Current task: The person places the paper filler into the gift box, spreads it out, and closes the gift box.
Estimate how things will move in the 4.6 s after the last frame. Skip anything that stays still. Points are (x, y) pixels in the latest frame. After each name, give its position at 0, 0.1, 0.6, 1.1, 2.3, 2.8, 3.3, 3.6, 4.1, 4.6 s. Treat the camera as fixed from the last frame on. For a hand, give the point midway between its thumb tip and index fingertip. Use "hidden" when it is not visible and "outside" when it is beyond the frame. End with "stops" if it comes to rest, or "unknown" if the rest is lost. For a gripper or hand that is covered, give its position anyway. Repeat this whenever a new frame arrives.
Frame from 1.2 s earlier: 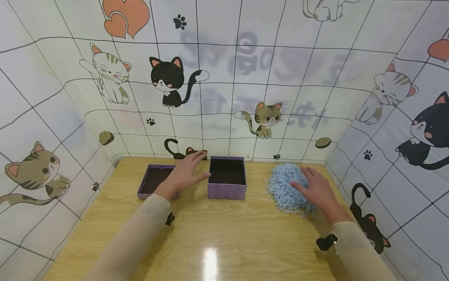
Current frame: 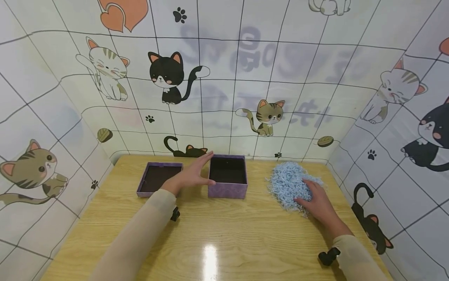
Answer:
light blue shredded paper filler: (292, 187) (292, 187) (294, 188) (297, 185) (308, 167) (309, 168) (311, 164) (309, 158) (296, 151) (277, 150)
right hand: (302, 189) (303, 189) (308, 186) (313, 176) (325, 150) (325, 148) (325, 140) (324, 134) (309, 124) (286, 123)

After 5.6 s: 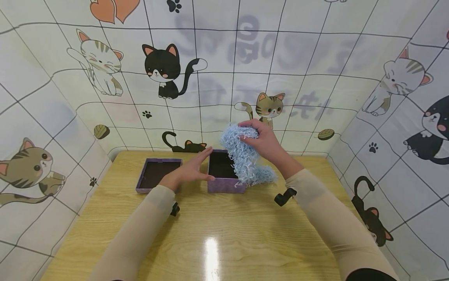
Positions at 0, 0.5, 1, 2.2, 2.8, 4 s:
light blue shredded paper filler: (245, 155) (234, 169) (232, 169) (236, 168) (236, 169) (241, 166)
right hand: (242, 131) (230, 152) (236, 151) (268, 168) (259, 176) (268, 160)

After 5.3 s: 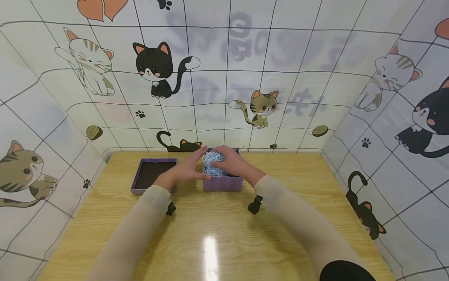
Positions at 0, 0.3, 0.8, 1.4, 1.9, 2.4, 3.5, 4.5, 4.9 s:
right hand: (214, 158) (213, 162) (216, 164) (220, 157) (247, 155) (279, 159) (292, 180) (290, 176) (277, 164)

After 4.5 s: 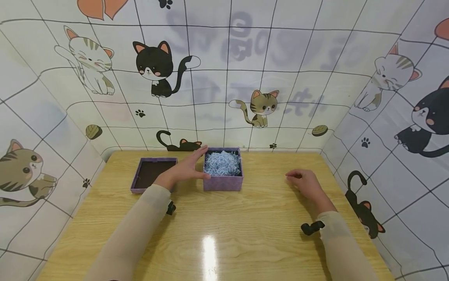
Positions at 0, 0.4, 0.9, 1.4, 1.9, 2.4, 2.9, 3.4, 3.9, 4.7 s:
right hand: (289, 176) (277, 164) (240, 157) (224, 161) (226, 155) (213, 168) (214, 167) (214, 163) (208, 173) (213, 169)

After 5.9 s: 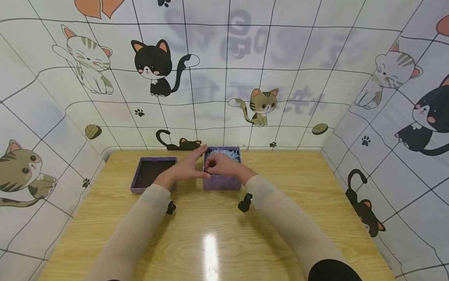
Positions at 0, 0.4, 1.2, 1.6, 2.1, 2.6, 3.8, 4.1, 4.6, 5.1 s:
right hand: (207, 171) (209, 169) (211, 168) (220, 165) (218, 167) (217, 156) (238, 149) (247, 156) (245, 161) (247, 156)

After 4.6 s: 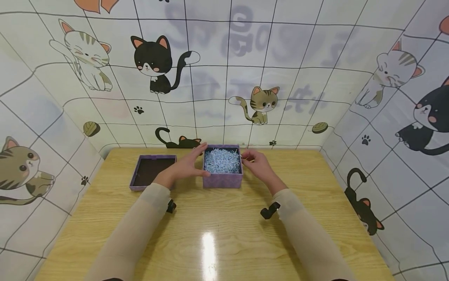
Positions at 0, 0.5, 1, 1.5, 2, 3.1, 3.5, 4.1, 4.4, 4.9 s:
right hand: (245, 160) (247, 155) (238, 149) (217, 158) (215, 162) (213, 162) (216, 163) (214, 159) (212, 166) (214, 163)

